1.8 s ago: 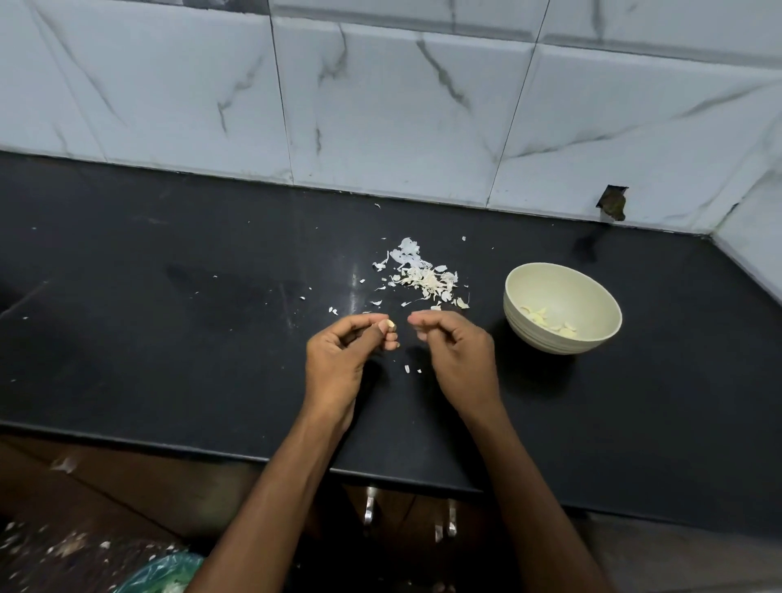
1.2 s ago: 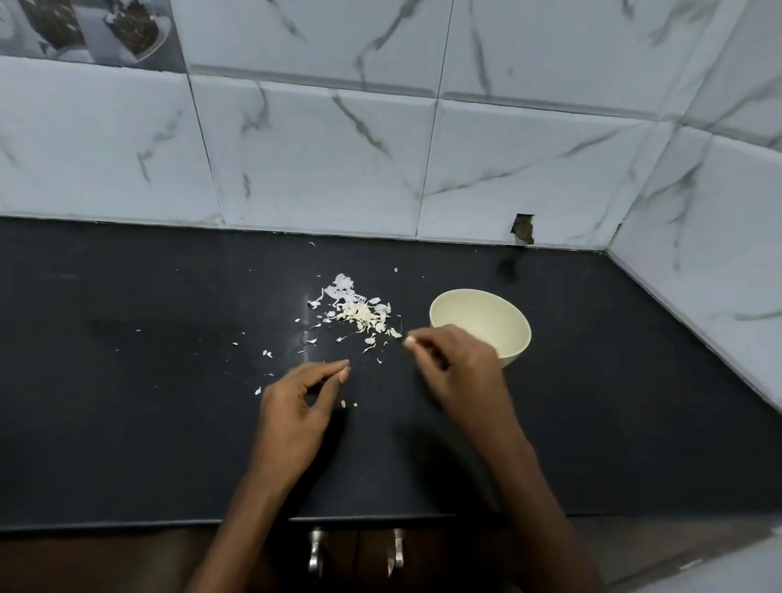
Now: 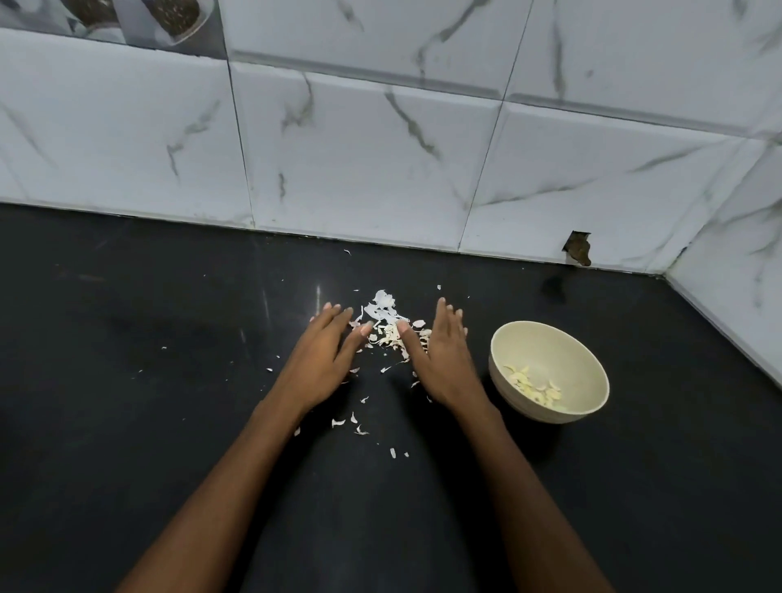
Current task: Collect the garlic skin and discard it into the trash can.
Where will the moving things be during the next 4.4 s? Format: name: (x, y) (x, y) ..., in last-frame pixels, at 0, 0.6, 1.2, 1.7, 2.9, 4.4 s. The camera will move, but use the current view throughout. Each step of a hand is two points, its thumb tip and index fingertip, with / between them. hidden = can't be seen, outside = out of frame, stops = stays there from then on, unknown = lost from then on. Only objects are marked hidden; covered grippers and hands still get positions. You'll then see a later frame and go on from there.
pile of white garlic skins: (389, 328) (349, 413) (347, 419) (349, 411) (313, 399) (288, 418)
left hand: (365, 328)/(353, 311) (350, 335)/(347, 374) (387, 309)/(388, 288) (350, 361)/(365, 345) (245, 349)/(298, 345) (158, 443)/(245, 411)
right hand: (401, 325)/(439, 303) (358, 374)/(336, 377) (419, 277)/(464, 280) (363, 352)/(363, 324) (273, 438)/(318, 340) (277, 382)/(268, 425)

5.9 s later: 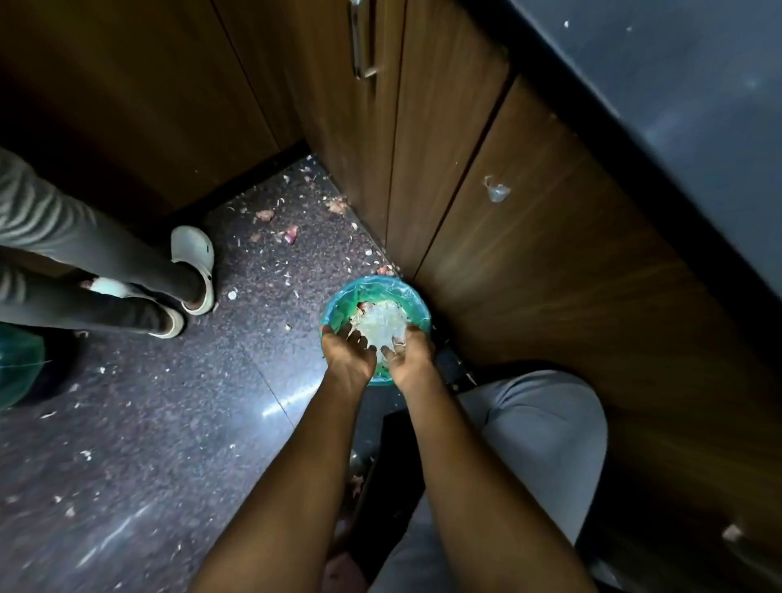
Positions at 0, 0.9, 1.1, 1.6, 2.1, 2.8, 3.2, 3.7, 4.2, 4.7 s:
left hand: (334, 322)/(362, 312) (353, 329)/(366, 319) (370, 327)/(370, 315) (459, 299)/(486, 310) unknown
right hand: (402, 327)/(395, 320) (390, 336)/(392, 311) (409, 336)/(393, 310) (499, 329)/(482, 306) outside outside outside outside outside outside

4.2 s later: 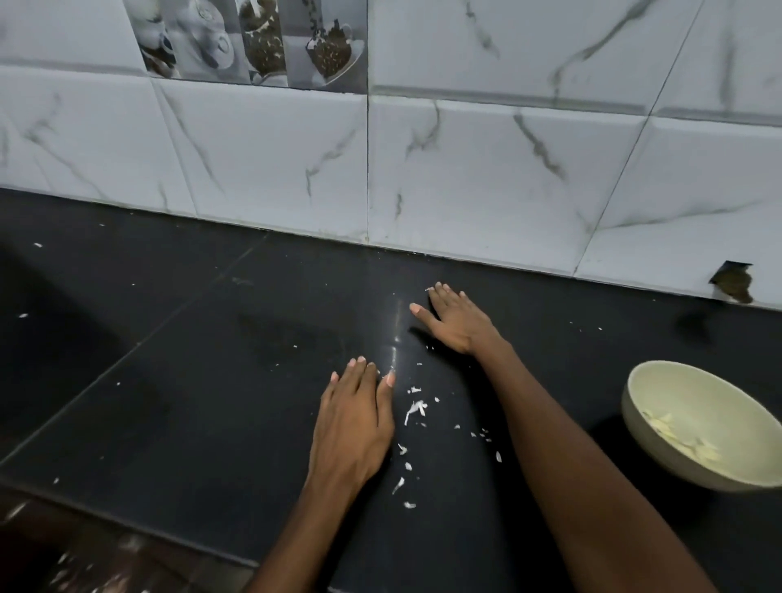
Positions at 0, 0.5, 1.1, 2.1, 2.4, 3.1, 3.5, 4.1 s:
small garlic skin scraps: (415, 411) (407, 437) (413, 474) hidden hidden outside outside outside
left hand: (385, 379)/(381, 370) (376, 392)/(396, 420) (406, 450)/(416, 435) outside outside outside outside outside
right hand: (414, 308)/(433, 287) (408, 406)/(382, 399) (467, 456)/(452, 417) (330, 452)/(346, 420) (300, 541)/(309, 486) (336, 483)/(360, 468) (312, 527)/(320, 514) (286, 519)/(347, 451)

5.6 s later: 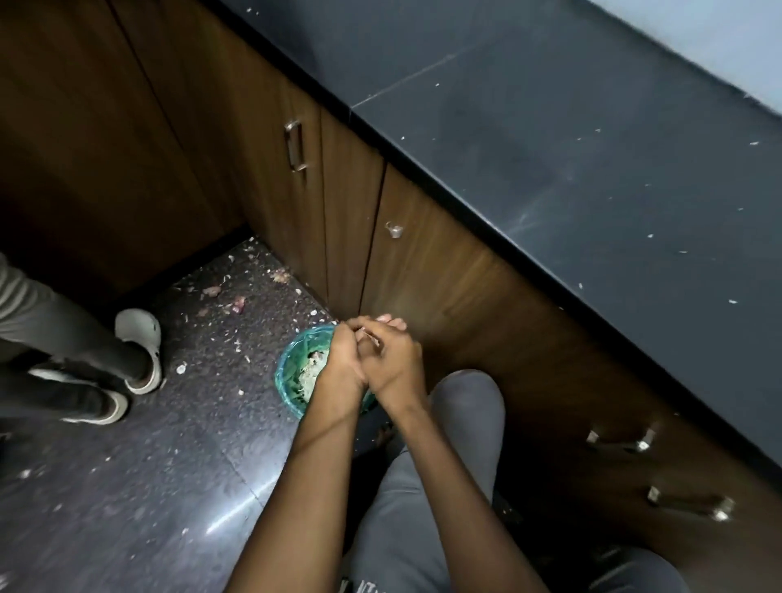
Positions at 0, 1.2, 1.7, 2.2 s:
right hand: (365, 339)/(352, 324) (347, 331)/(332, 341) (345, 331)/(331, 340) (332, 303)/(315, 318)

